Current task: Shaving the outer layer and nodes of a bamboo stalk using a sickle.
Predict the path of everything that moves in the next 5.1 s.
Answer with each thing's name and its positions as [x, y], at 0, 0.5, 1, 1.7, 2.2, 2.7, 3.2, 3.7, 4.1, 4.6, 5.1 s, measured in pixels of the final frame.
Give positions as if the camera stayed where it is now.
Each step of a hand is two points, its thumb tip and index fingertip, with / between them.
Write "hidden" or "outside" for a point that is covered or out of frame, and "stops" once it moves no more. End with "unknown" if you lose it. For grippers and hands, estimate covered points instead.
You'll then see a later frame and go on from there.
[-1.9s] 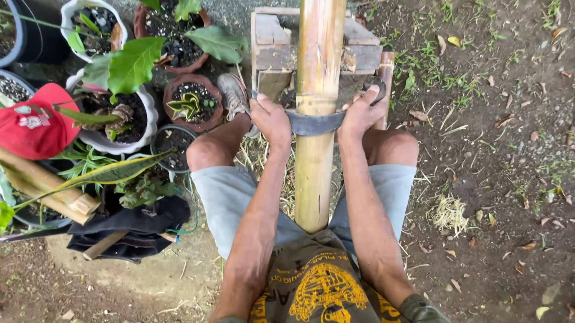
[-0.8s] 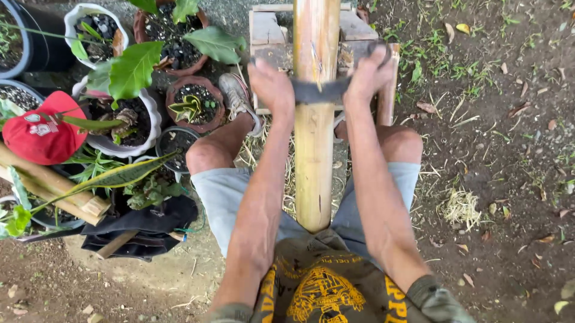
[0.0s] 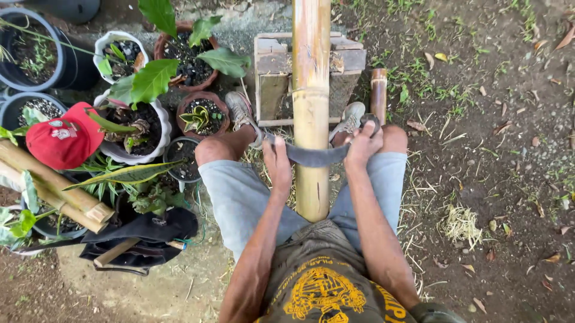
curved sickle: [322, 157] [365, 142] [362, 137] [365, 132] [399, 83] [382, 99] [396, 99] [380, 106] [376, 109] stops
large partly shaved bamboo stalk: [311, 100] [314, 101] [328, 137] [328, 137] [339, 114] [340, 112] [338, 106] [335, 109] [335, 108] [331, 109] [328, 107]
left hand: [278, 140]/[282, 141] [330, 192]/[303, 167] outside [301, 192]/[293, 171] [343, 173]/[317, 160] [341, 171]/[317, 159] [342, 169]/[317, 158] [340, 171]/[315, 158] [339, 173]/[315, 160] [330, 179]/[323, 162] [329, 178]/[323, 161]
right hand: [373, 121]/[366, 121] [431, 120]/[424, 118] [430, 113]/[422, 113] [435, 105]/[426, 105] [467, 90]/[460, 93] [416, 100]/[432, 95] [437, 112]/[443, 108] [427, 117]/[424, 116] [419, 117]/[421, 114] stops

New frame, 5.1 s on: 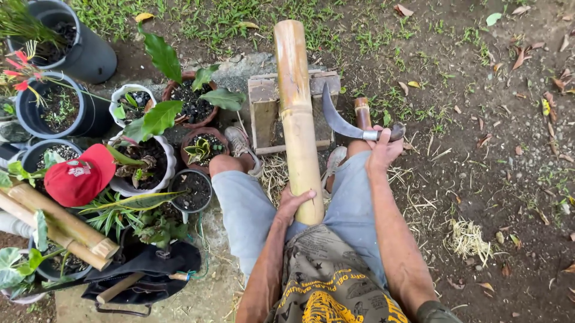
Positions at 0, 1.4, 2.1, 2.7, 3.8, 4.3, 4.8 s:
curved sickle: [347, 130] [367, 111] [335, 85] [302, 122] [298, 122] [298, 113] [299, 130]
large partly shaved bamboo stalk: [299, 122] [298, 113] [301, 109] [297, 92] [289, 91] stops
left hand: [313, 192]/[308, 180] [312, 190]/[307, 181] [321, 183]/[311, 175] [301, 152]/[289, 147] [249, 109]/[257, 118] [250, 101]/[259, 109] [252, 111]/[262, 121]
right hand: [386, 128]/[390, 127] [413, 118]/[414, 115] [382, 80]/[375, 82] [345, 96]/[343, 97] [334, 84]/[330, 91] [334, 73]/[330, 80] [332, 78]/[334, 77]

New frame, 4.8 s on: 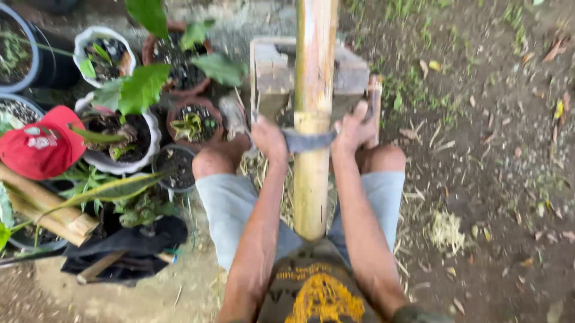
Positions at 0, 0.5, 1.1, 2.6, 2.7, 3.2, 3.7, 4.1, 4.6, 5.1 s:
curved sickle: [312, 142] [312, 136] [312, 143] [312, 147] [313, 159] [365, 83] [339, 126] [320, 166] [339, 174] [344, 185]
large partly shaved bamboo stalk: [314, 111] [314, 111] [314, 111] [314, 111] [314, 111] [318, 119] [322, 105] [320, 123] [326, 132] [326, 132]
left hand: [258, 106]/[268, 116] [258, 107]/[266, 112] [261, 118]/[270, 126] [260, 126]/[267, 131] [266, 139]/[273, 145] [318, 192]/[318, 175] [330, 182]/[318, 169] [321, 189]/[295, 169] [323, 177]/[326, 173] [326, 190]/[327, 185]
right hand: [363, 92]/[365, 89] [365, 98]/[364, 94] [364, 100]/[363, 97] [365, 102]/[357, 109] [366, 117]/[359, 121] [443, 58]/[422, 64] [407, 93]/[393, 97] [382, 141]/[371, 142] [418, 150]/[400, 146] [355, 177]/[353, 176]

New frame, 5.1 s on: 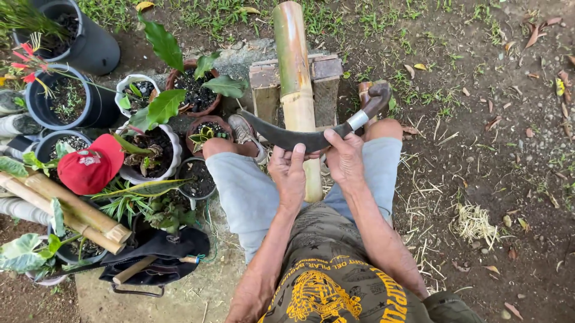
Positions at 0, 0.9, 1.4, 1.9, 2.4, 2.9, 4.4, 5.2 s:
curved sickle: [318, 141] [328, 181] [331, 177] [314, 175] [308, 140] [306, 131] [304, 117] [304, 139]
left hand: [301, 144]/[302, 141] [308, 181]/[310, 178] [316, 179]/[318, 173] [270, 161]/[277, 171] [258, 122]/[267, 132] [255, 113]/[264, 122] [253, 97]/[261, 104] [254, 125]/[264, 132]
right hand: [328, 134]/[326, 134] [370, 152]/[370, 143] [383, 149]/[376, 144] [358, 132]/[355, 134] [352, 105]/[346, 109] [346, 94]/[342, 99] [343, 83]/[336, 90] [342, 102]/[337, 105]

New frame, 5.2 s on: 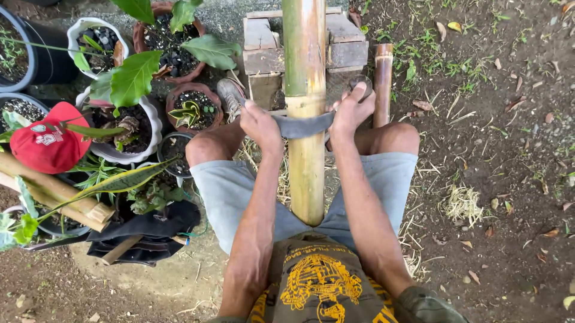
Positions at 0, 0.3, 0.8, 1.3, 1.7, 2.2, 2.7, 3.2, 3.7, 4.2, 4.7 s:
curved sickle: [308, 127] [305, 87] [305, 90] [307, 130] [306, 120] [307, 103] [308, 142] [309, 133] [308, 107] [309, 110] [307, 87]
left hand: [248, 102]/[260, 109] [244, 66]/[257, 76] [243, 64]/[256, 76] [248, 107]/[261, 117] [249, 99]/[261, 107] [247, 74]/[261, 90] [254, 121]/[267, 130] [254, 99]/[266, 104] [246, 80]/[259, 89] [247, 78]/[258, 86] [242, 52]/[255, 61]
right hand: [362, 83]/[354, 85] [363, 46]/[357, 49] [362, 42]/[357, 45] [359, 86]/[351, 91] [360, 75]/[361, 74] [366, 57]/[362, 61] [359, 96]/[359, 97] [362, 81]/[361, 79] [368, 64]/[361, 64] [362, 68]/[356, 69] [364, 43]/[355, 47]

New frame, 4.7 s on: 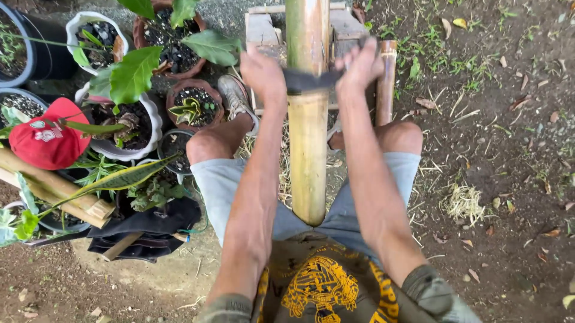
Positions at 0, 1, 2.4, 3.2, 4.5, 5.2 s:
curved sickle: [312, 82] [317, 139] [302, 126] [306, 132] [353, 146] [317, 120]
left hand: [248, 46]/[261, 56] [323, 186]/[321, 162] [321, 169]/[313, 152] [314, 168]/[294, 150] [306, 313]/[305, 305] [258, 98]/[268, 103]
right hand: [370, 38]/[361, 42] [376, 121]/[364, 123] [363, 107]/[355, 109] [367, 108]/[352, 113] [422, 122]/[416, 121] [375, 85]/[372, 86]

